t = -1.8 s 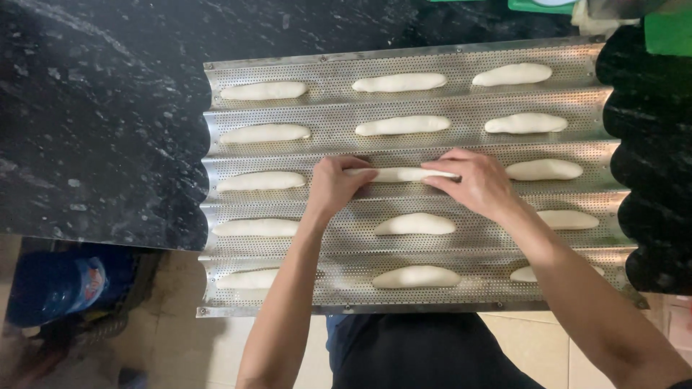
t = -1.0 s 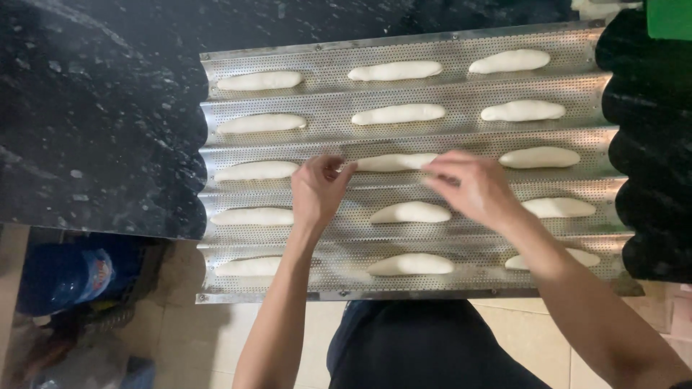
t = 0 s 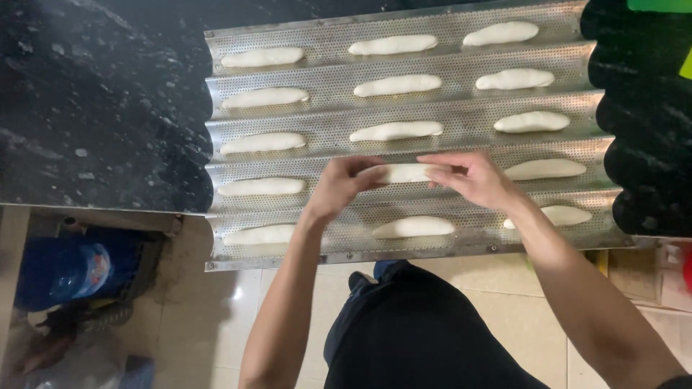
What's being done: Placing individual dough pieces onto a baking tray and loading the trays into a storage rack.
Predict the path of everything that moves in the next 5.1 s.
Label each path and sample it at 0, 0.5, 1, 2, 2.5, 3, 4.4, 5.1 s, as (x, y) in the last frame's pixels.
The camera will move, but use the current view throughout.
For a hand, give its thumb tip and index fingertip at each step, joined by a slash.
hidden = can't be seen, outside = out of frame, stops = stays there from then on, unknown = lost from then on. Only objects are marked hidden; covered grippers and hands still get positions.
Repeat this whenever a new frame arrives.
dough piece: (413, 227) (413, 227) (391, 230) (395, 230) (400, 221) stops
dough piece: (501, 33) (501, 33) (501, 33) (501, 33) (501, 33) (501, 33) (532, 29) (522, 32)
left hand: (389, 171)/(387, 163) (367, 182)/(348, 175) (389, 221)/(385, 227) (365, 236)/(358, 228) (354, 214)/(349, 213) (465, 73)/(457, 81) (509, 28)/(484, 30) (514, 40)/(499, 47)
right hand: (432, 178)/(421, 163) (445, 178)/(442, 168) (399, 239)/(391, 226) (436, 237)/(433, 225) (460, 208)/(455, 195) (511, 49)/(504, 34) (573, 28)/(574, 13) (546, 43)/(537, 40)

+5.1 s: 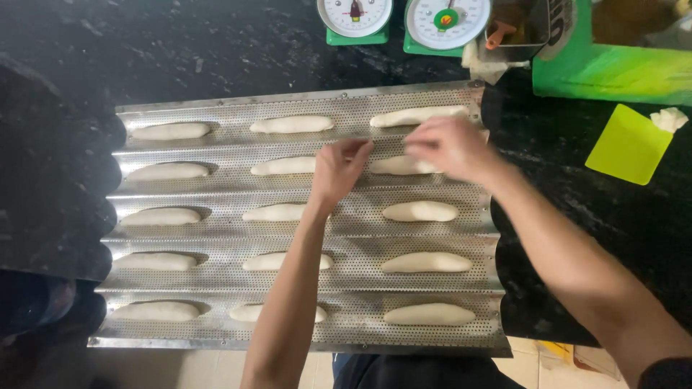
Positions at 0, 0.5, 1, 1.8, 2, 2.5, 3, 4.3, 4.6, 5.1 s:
dough piece: (403, 165) (416, 164) (424, 154) (426, 160) (423, 162) stops
dough piece: (426, 263) (426, 263) (426, 263) (426, 263) (426, 263) (426, 263) (426, 263) (426, 263) (406, 267) (423, 262)
left hand: (377, 142)/(374, 142) (411, 153)/(404, 159) (416, 165)/(415, 147) (386, 164)/(385, 160) (382, 166)/(382, 161) (408, 204)/(406, 212) (421, 213)/(416, 200) (378, 235)/(379, 226) (406, 267)/(405, 260) (428, 279)/(424, 261)
right hand: (414, 144)/(407, 139) (416, 176)/(410, 155) (437, 167)/(437, 145) (470, 166)/(465, 154) (470, 167)/(465, 156) (402, 225)/(399, 216) (440, 218)/(432, 196) (435, 252)/(430, 243) (406, 282)/(402, 274) (447, 283)/(439, 263)

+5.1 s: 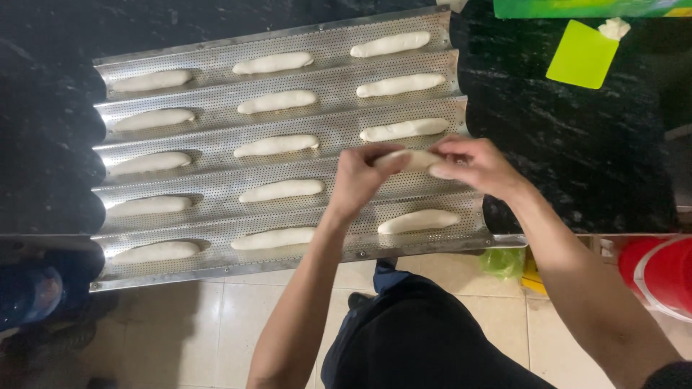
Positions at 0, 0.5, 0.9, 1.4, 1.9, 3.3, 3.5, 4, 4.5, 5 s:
dough piece: (409, 161) (416, 174) (414, 175) (414, 175) (414, 175) hidden hidden hidden hidden hidden
left hand: (415, 158)/(410, 153) (380, 180)/(372, 176) (382, 190)/(371, 187) (425, 212)/(420, 221) (424, 223)/(414, 204) (137, 304)/(151, 290) (21, 304)/(51, 280) outside outside outside
right hand: (432, 172)/(424, 158) (456, 175)/(452, 160) (432, 201)/(425, 190) (420, 237)/(412, 219) (455, 225)/(444, 205) (189, 254)/(178, 242) (91, 225)/(86, 223) outside outside (18, 331)/(45, 321)

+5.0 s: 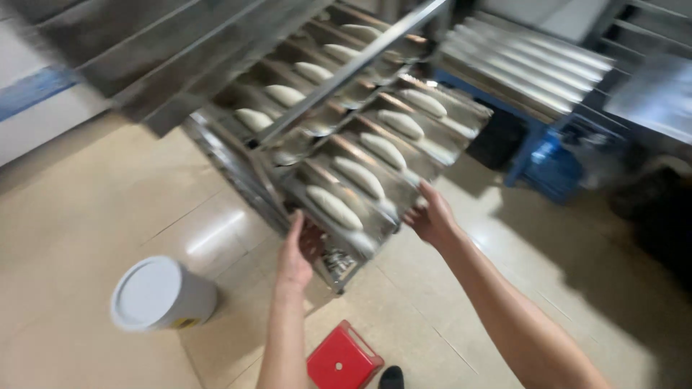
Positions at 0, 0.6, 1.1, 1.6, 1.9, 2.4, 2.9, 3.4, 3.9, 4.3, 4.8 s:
perforated metal baguette tray: (351, 151) (450, 288) outside outside outside outside stops
dough piece: hidden (453, 135) (542, 247) outside outside outside outside outside outside outside outside
dough piece: hidden (430, 153) (531, 235) (688, 336) outside outside outside outside outside outside outside
dough piece: hidden (393, 168) (471, 236) (624, 316) (626, 312) (630, 318) stops
dough piece: hidden (354, 184) (415, 236) (563, 303) (565, 297) (571, 304) stops
dough piece: hidden (321, 209) (366, 249) (508, 300) (508, 295) (515, 307) stops
dough piece: hidden (552, 225) outside outside outside outside stops
left hand: (304, 210)/(315, 219) (325, 263)/(325, 239) (326, 304)/(317, 313) (507, 369)/(488, 385) (522, 367)/(482, 378) (663, 277)/(610, 291) outside outside outside outside outside
right hand: (420, 182)/(419, 192) outside outside outside outside outside outside outside outside outside outside

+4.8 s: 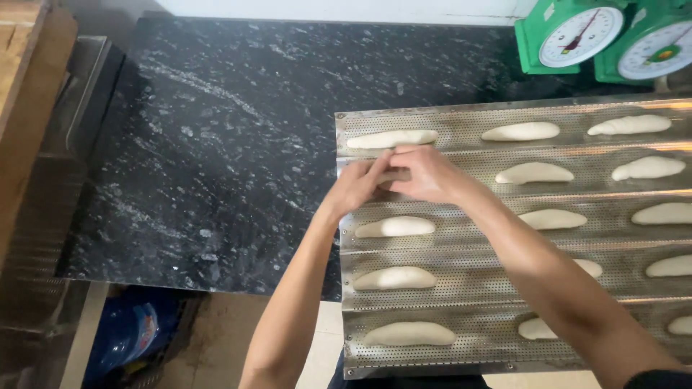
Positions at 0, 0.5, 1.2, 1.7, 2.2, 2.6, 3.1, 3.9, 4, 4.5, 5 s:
dough piece: (391, 173) (398, 166) (417, 179) (410, 175) (396, 182) stops
dough piece: (396, 227) (396, 227) (396, 227) (396, 227) (396, 227) (396, 227) (376, 228) (410, 224) (407, 227) (406, 226) (400, 237)
dough piece: (395, 279) (395, 279) (395, 279) (395, 279) (395, 279) (395, 279) (395, 279) (395, 279) (395, 279) (395, 279) (376, 278)
left hand: (393, 157)/(391, 175) (395, 169)/(390, 155) (400, 186)/(389, 184) (381, 176)/(376, 167) (360, 186)/(351, 176) (361, 189)/(361, 181) (375, 213)/(374, 214) (388, 230)/(380, 214) (387, 232)/(381, 217) (377, 231)/(362, 224) (379, 268)/(378, 273)
right hand: (388, 185)/(381, 169) (419, 176)/(413, 155) (441, 183)/(435, 171) (449, 181)/(445, 169) (441, 183)/(440, 172) (440, 184)/(437, 172) (377, 240)/(376, 231) (443, 232)/(436, 218) (441, 237)/(434, 224) (443, 230)/(442, 221) (381, 296)/(376, 284)

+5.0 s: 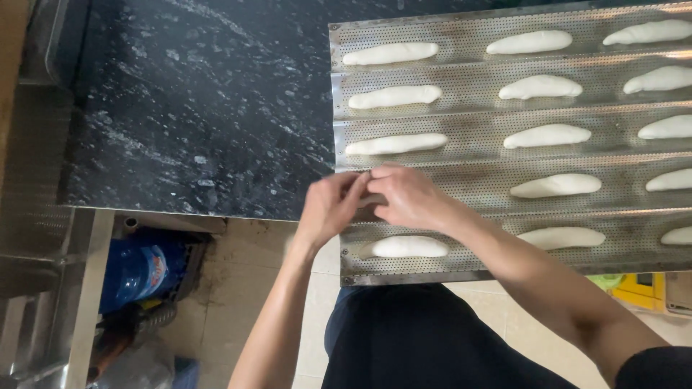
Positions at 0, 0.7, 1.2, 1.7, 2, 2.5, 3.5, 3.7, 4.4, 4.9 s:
dough piece: (371, 198) (404, 190) (407, 193) stops
dough piece: (408, 247) (408, 247) (408, 247) (370, 247) (402, 251) (414, 253) (429, 243) stops
dough piece: (529, 42) (529, 42) (529, 42) (529, 42) (529, 42) (529, 42) (529, 42) (529, 42) (559, 34) (570, 23)
left hand: (373, 176)/(372, 185) (384, 194)/(384, 178) (370, 196)/(364, 192) (367, 232)/(366, 229) (402, 248)/(400, 250) (399, 265)/(397, 244) (442, 163)/(449, 165) (511, 83)/(509, 95) (569, 28)/(546, 28) (563, 14)/(533, 23)
right hand: (375, 209)/(371, 198) (439, 198)/(428, 181) (449, 202)/(445, 189) (386, 261)/(380, 251) (411, 266)/(402, 246) (439, 263)/(428, 236) (538, 125)/(535, 109) (552, 65)/(546, 52) (577, 37)/(568, 22) (607, 25)/(600, 12)

